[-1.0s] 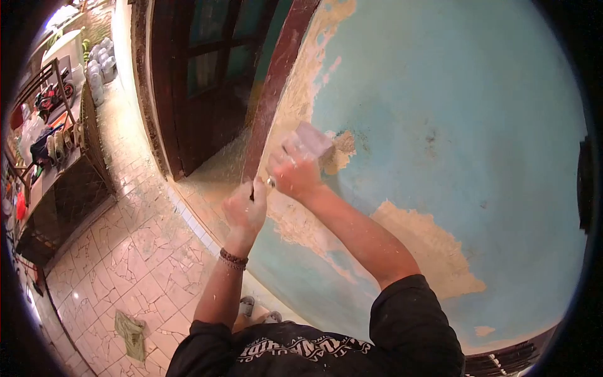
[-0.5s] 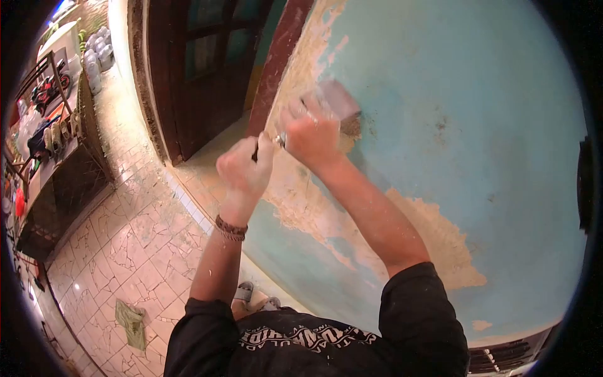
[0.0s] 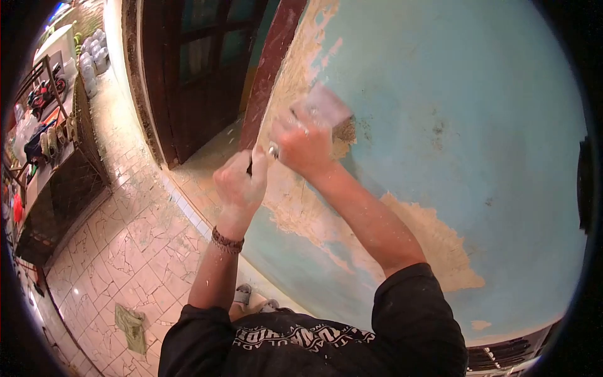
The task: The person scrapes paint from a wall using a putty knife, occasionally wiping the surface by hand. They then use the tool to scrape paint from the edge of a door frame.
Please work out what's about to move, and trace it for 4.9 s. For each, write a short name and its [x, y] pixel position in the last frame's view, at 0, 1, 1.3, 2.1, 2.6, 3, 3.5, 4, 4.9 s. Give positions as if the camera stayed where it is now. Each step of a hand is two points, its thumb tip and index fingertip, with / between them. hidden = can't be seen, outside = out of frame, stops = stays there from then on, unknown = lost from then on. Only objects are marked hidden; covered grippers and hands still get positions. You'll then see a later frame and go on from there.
wide metal putty knife: [323, 109] [313, 107] [307, 117] [313, 102] [332, 58] [342, 33] [313, 59] [336, 22] [332, 7]
left hand: [257, 154]/[251, 170] [245, 144]/[241, 164] [249, 149]/[244, 169] [255, 133]/[250, 157] [250, 98]/[245, 124] [257, 75]/[248, 103] [241, 94]/[235, 118] [249, 63]/[242, 89] [249, 31]/[238, 57]
right hand: [274, 143]/[280, 139] [265, 129]/[269, 127] [269, 130]/[273, 131] [272, 117]/[277, 117] [273, 88]/[280, 93] [275, 65]/[283, 70] [260, 78]/[266, 83] [269, 49]/[277, 55] [271, 28]/[277, 31]

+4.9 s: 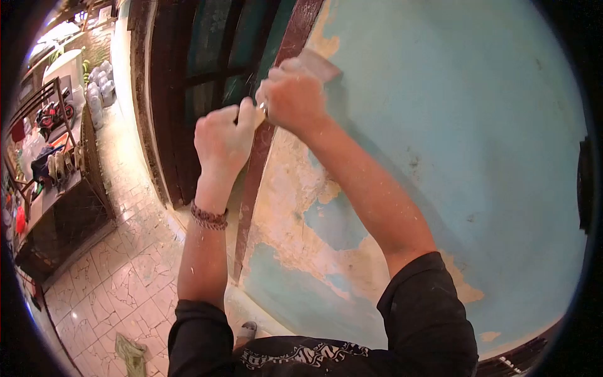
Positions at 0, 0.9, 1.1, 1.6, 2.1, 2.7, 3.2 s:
wide metal putty knife: [316, 67] [338, 51] [330, 64] [341, 38] [338, 46] [300, 127] [292, 203]
left hand: [251, 94]/[243, 114] [265, 93]/[259, 114] [263, 90]/[255, 113] [264, 70]/[255, 94] [264, 74]/[254, 98] [242, 164]/[234, 186] [259, 234]/[254, 248]
right hand: [268, 88]/[273, 90] [281, 84]/[287, 87] [280, 84]/[286, 86] [284, 69]/[285, 73] [285, 71]/[287, 74] [256, 152]/[263, 153] [265, 227]/[268, 225]

